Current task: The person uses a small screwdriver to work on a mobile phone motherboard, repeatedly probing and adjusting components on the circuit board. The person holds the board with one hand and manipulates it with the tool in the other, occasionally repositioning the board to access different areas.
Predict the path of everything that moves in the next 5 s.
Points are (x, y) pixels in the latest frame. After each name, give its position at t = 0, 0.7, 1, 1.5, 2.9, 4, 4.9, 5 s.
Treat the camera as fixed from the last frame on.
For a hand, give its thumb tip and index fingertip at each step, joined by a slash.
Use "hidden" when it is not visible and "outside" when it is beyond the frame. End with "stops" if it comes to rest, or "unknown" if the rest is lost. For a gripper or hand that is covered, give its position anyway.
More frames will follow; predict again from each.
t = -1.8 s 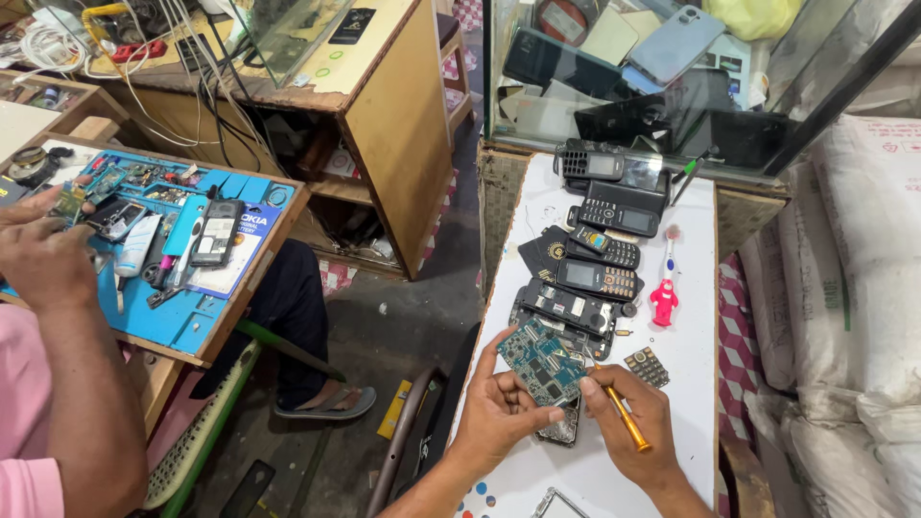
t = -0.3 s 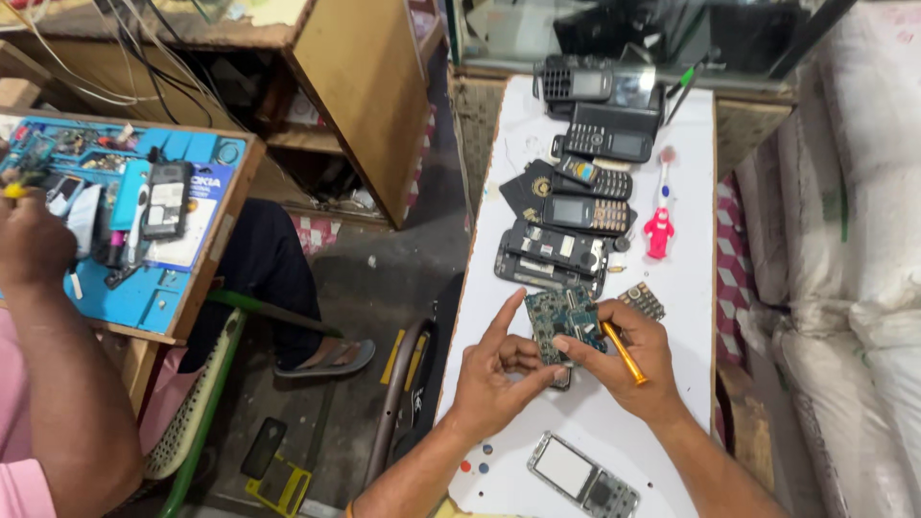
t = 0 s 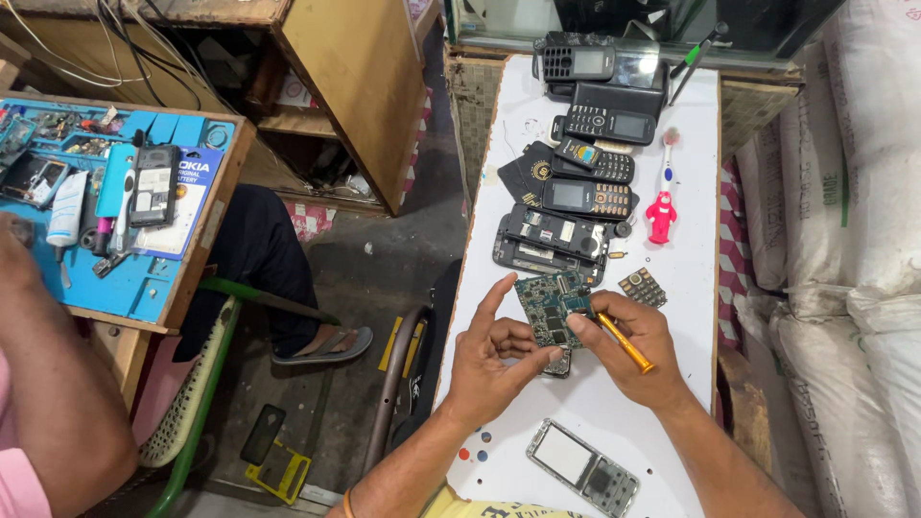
blue-green phone circuit board: (555, 308) (555, 316) (531, 344) (528, 349) (544, 325) (546, 345) (531, 331) (532, 333)
small orange screwdriver: (620, 338) (624, 345) (599, 368) (596, 356) (609, 341) (618, 327) (642, 342) (629, 340)
left hand: (557, 354)/(512, 271) (554, 353)/(518, 281) (525, 326)/(528, 305) (514, 317)/(524, 310) (515, 321)/(529, 307) (536, 337)/(544, 329) (511, 318)/(524, 316) (511, 319)/(524, 317)
right hand: (574, 322)/(571, 321) (567, 334)/(575, 334) (543, 363)/(557, 357) (547, 343)/(547, 354) (558, 336)/(544, 330) (568, 321)/(562, 316) (601, 323)/(591, 306) (587, 326)/(586, 310)

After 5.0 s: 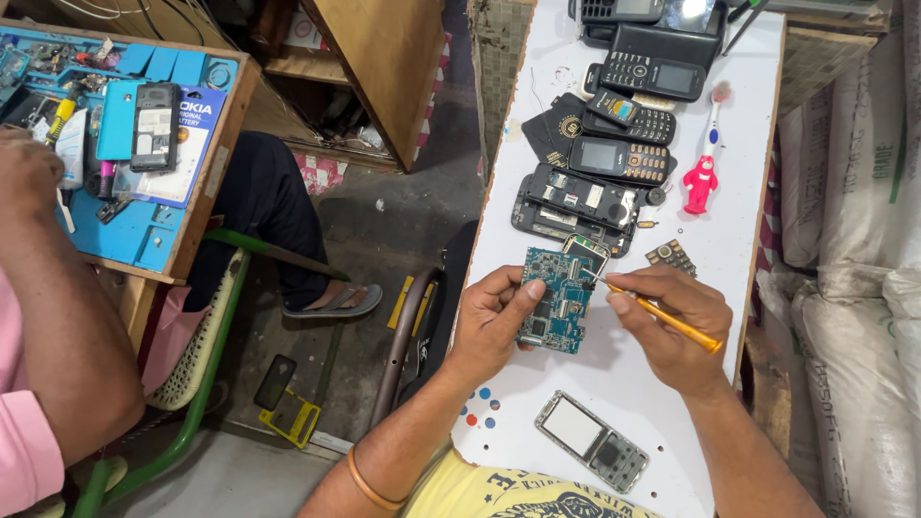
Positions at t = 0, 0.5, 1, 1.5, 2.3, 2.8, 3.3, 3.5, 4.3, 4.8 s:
blue-green phone circuit board: (555, 301) (557, 302) (552, 301) (539, 288) (537, 286) (525, 267) (524, 269) (525, 269) (530, 271) (537, 281)
small orange screwdriver: (662, 315) (643, 316) (637, 315) (621, 336) (613, 340) (611, 341) (596, 346) (601, 342) (613, 330) (614, 326)
left hand: (535, 286)/(548, 284) (538, 290)/(551, 285) (535, 291)/(548, 284) (518, 271)/(535, 276) (517, 274)/(532, 272) (507, 264)/(509, 256) (511, 266)/(502, 255) (512, 265)/(504, 253) (517, 271)/(506, 263) (525, 276)/(526, 263)
right hand: (617, 297)/(617, 280) (606, 292)/(609, 277) (601, 294)/(603, 278) (583, 318)/(584, 301) (574, 320)/(573, 308) (572, 327)/(572, 311) (557, 339)/(557, 326) (562, 336)/(560, 324) (575, 314)/(579, 292) (576, 311)/(579, 290)

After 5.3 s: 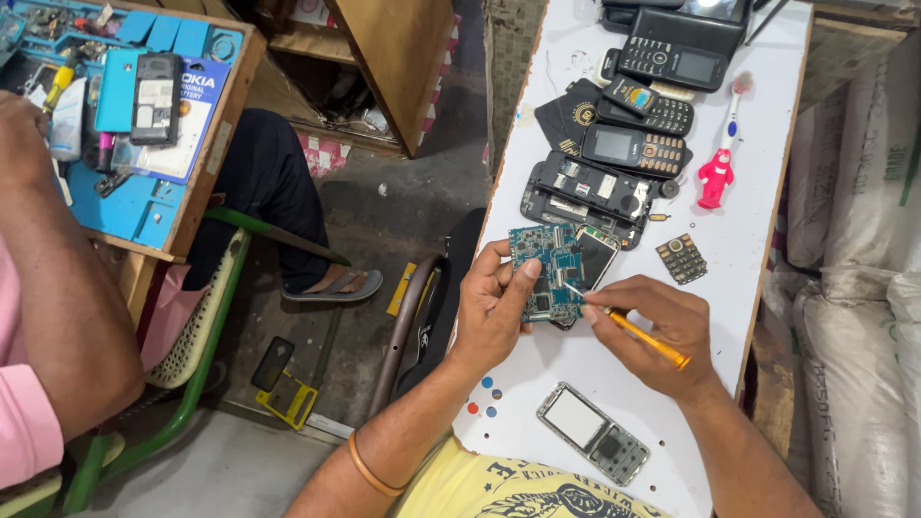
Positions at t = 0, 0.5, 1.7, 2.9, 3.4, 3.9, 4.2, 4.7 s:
blue-green phone circuit board: (547, 273) (562, 293) (564, 296) (528, 241) (522, 242) (534, 248) (535, 248) (536, 263)
small orange screwdriver: (632, 328) (645, 317) (659, 312) (615, 335) (598, 343) (639, 320) (646, 311) (642, 308)
left hand: (531, 264)/(535, 249) (548, 281)/(557, 267) (550, 285)/(558, 271) (535, 264)/(507, 230) (538, 266)/(502, 231) (544, 273)/(514, 236) (545, 273)/(515, 236) (550, 278)/(540, 243)
right hand: (591, 313)/(590, 299) (606, 294)/(618, 277) (616, 288)/(618, 275) (581, 318)/(584, 299) (570, 322)/(573, 308) (595, 310)/(593, 299) (606, 296)/(603, 284) (605, 293)/(606, 279)

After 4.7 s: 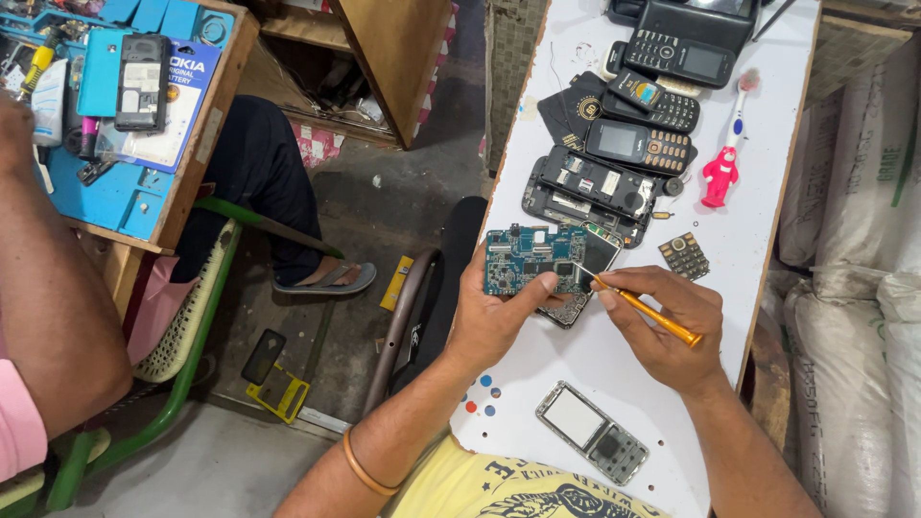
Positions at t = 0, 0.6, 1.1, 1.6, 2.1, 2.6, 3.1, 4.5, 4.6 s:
blue-green phone circuit board: (535, 260) (528, 260) (522, 259) (540, 272) (540, 273) (555, 277) (561, 283) (557, 251) (560, 249)
small orange screwdriver: (643, 308) (599, 327) (600, 337) (615, 330) (633, 319) (600, 332) (598, 329) (652, 312) (653, 312)
left hand: (549, 276)/(539, 240) (542, 276)/(518, 218) (536, 272)/(514, 219) (553, 287)/(548, 257) (550, 289)/(549, 262) (566, 298)/(562, 277) (565, 306)/(565, 277) (566, 300)/(510, 202) (568, 308)/(510, 204)
right hand: (605, 292)/(607, 278) (575, 298)/(584, 290) (573, 309)/(579, 302) (579, 309)/(590, 293) (600, 290)/(605, 280) (566, 311)/(573, 293) (565, 308)/(569, 292) (608, 284)/(613, 270) (609, 284)/(615, 269)

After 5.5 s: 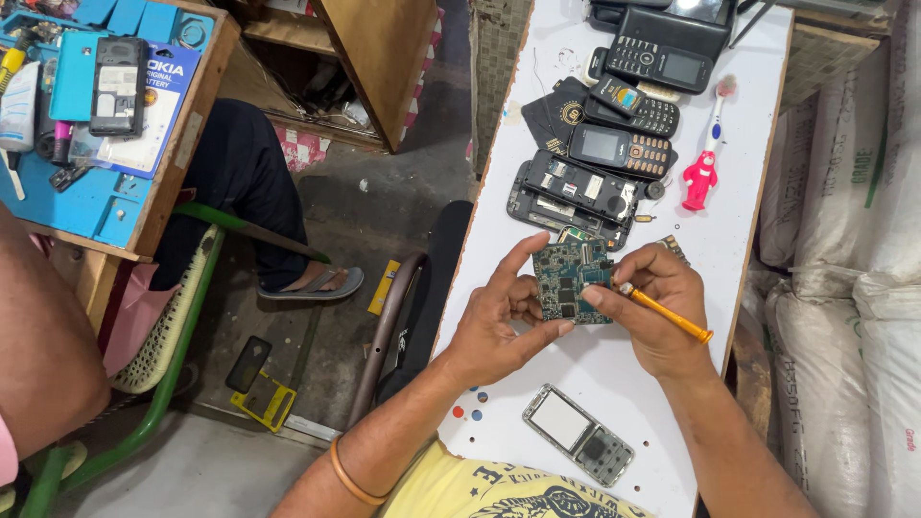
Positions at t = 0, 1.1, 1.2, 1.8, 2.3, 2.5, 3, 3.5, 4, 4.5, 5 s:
blue-green phone circuit board: (573, 282) (542, 303) (547, 301) (570, 276) (544, 284) (549, 285) (549, 287) (543, 285) (538, 282) (528, 272) (529, 273)
small orange screwdriver: (662, 311) (624, 337) (635, 332) (670, 313) (647, 329) (655, 319) (626, 314) (615, 317) (608, 322) (598, 338) (600, 331)
left hand: (566, 328)/(539, 232) (535, 278)/(537, 265) (529, 275)/(533, 249) (537, 285)/(539, 251) (522, 269)/(527, 253) (530, 272)/(530, 257) (533, 277)/(532, 259) (527, 274)/(526, 259) (523, 269)/(520, 252) (511, 262)/(509, 246) (513, 261)/(511, 246)
right hand: (596, 293)/(619, 280) (565, 317)/(581, 309) (577, 307)/(592, 302) (622, 283)/(635, 271) (614, 303)/(624, 282) (608, 299)/(620, 278) (603, 297)/(607, 273) (593, 302)/(593, 281) (587, 307)/(585, 287) (575, 320)/(571, 303) (578, 314)/(573, 295)

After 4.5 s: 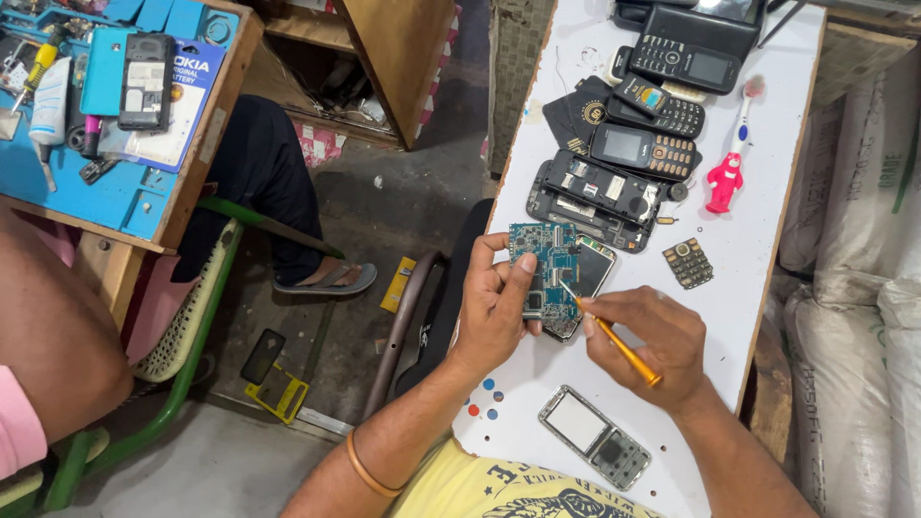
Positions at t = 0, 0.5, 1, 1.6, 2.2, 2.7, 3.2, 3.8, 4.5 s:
blue-green phone circuit board: (544, 270) (545, 272) (543, 271) (537, 263) (529, 235) (537, 240) (550, 248) stops
small orange screwdriver: (614, 338) (617, 331) (621, 334) (618, 334) (607, 333) (620, 322) (625, 321) (628, 323) (598, 321)
left hand: (528, 261)/(525, 244) (529, 259)/(528, 245) (528, 259)/(525, 243) (522, 252)/(519, 240) (518, 253)/(512, 225) (526, 257)/(519, 229) (541, 268)/(531, 239) (540, 269)/(527, 229) (546, 273)/(535, 224)
right hand: (592, 320)/(588, 302) (594, 314)/(590, 294) (592, 318)/(588, 303) (592, 322)/(587, 306) (578, 318)/(579, 300) (592, 314)/(587, 302) (595, 313)/(592, 299) (598, 307)/(597, 292) (581, 305)/(581, 289)

